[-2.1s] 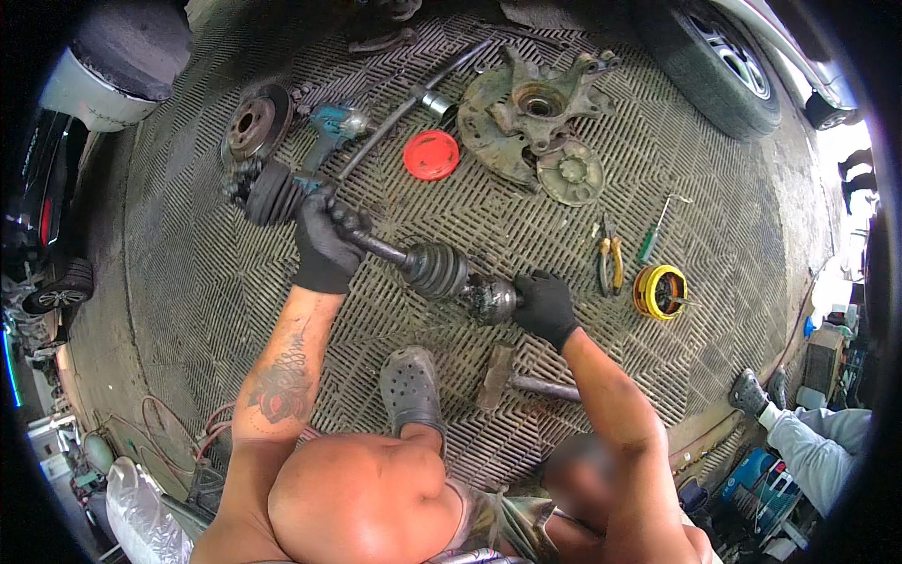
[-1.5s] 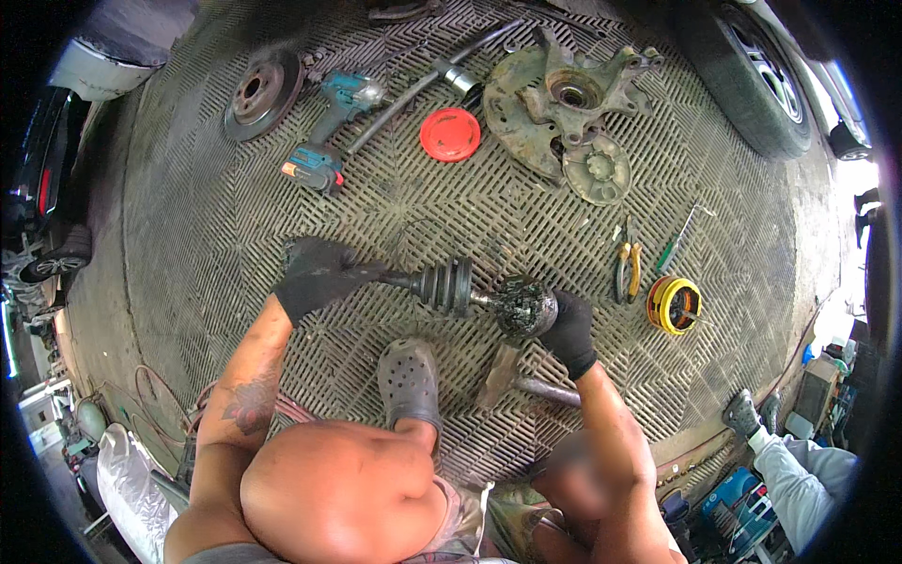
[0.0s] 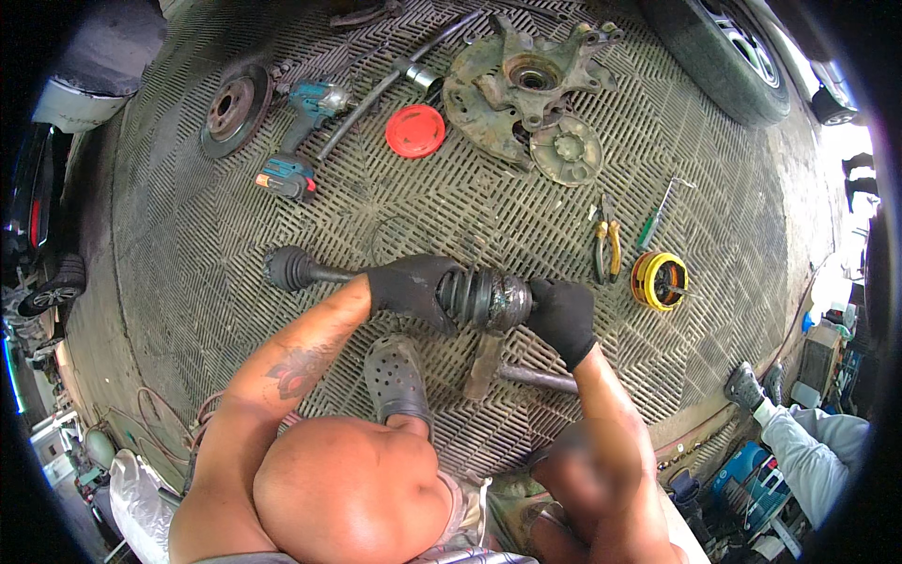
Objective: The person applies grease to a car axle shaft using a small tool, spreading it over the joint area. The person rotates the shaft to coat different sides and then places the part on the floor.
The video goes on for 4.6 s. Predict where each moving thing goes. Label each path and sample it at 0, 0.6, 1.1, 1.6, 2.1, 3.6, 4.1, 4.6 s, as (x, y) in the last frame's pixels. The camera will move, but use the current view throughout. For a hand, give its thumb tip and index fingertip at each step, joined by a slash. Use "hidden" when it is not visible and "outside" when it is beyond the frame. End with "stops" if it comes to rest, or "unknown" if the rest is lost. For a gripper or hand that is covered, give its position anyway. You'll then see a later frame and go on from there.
black CV axle shaft with rubber boots: (411, 288) (412, 288) (409, 285) (405, 288) (391, 299) (413, 291) (412, 295) (414, 281)
left hand: (448, 332)/(462, 295) (460, 327)/(476, 281) (464, 324)/(471, 274) (459, 320)/(467, 271) (425, 342)/(443, 334) (472, 316)/(477, 272) (467, 292)/(467, 268) (469, 291)/(458, 248)
right hand: (525, 304)/(532, 295) (520, 300)/(523, 300) (515, 298)/(517, 300) (507, 304)/(508, 302) (497, 310)/(502, 307) (523, 289)/(531, 280) (524, 285)/(528, 282) (536, 267)/(536, 257)

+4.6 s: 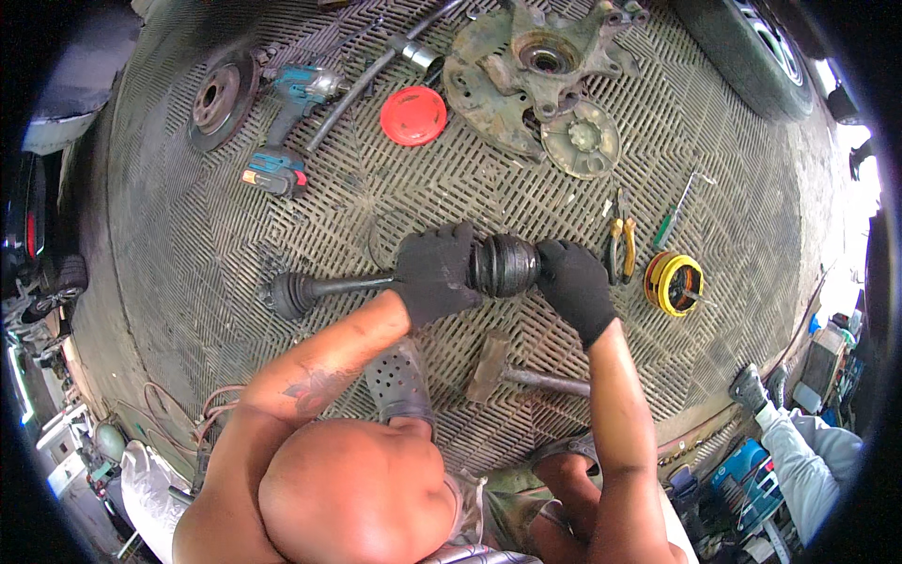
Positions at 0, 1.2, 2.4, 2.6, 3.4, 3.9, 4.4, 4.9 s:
black CV axle shaft with rubber boots: (414, 278) (435, 291) stops
left hand: (473, 290)/(462, 244) (457, 213)/(454, 195) (484, 243)/(500, 232) (446, 208)/(446, 196) unknown
right hand: (545, 265)/(545, 253) (505, 251)/(508, 230) (487, 343)/(502, 318) (613, 385)/(623, 351) outside unknown

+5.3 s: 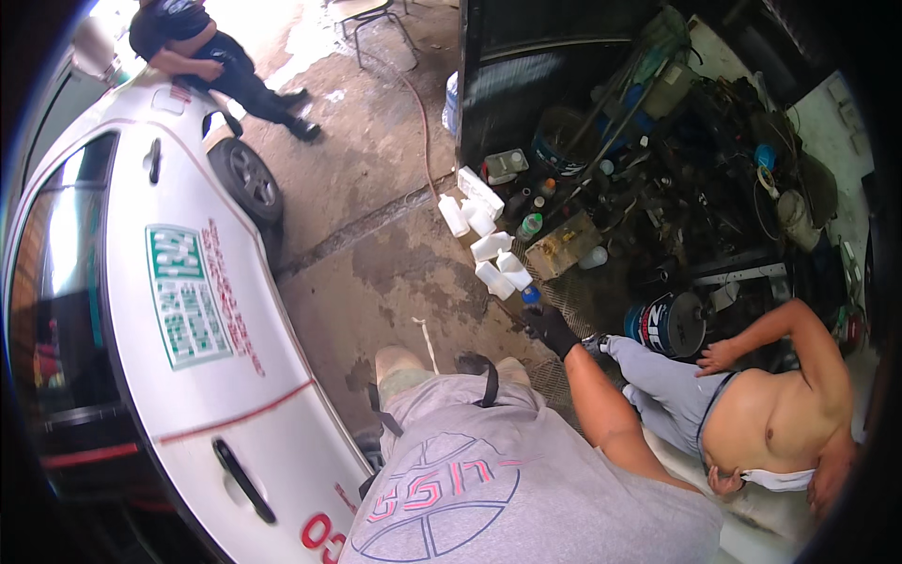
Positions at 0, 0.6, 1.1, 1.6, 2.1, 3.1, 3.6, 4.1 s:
left hand: (381, 469)/(385, 474) (264, 145)/(270, 142) outside (411, 11)/(401, 7) (399, 25)/(387, 24) outside (323, 207)/(320, 217) (310, 265)/(313, 272)
right hand: (522, 315)/(522, 320) (508, 357)/(504, 359) (508, 308)/(506, 309) (524, 264)/(517, 269) (506, 273)/(498, 276) (482, 341)/(475, 341) (536, 301)/(531, 306) (515, 223)/(513, 230)

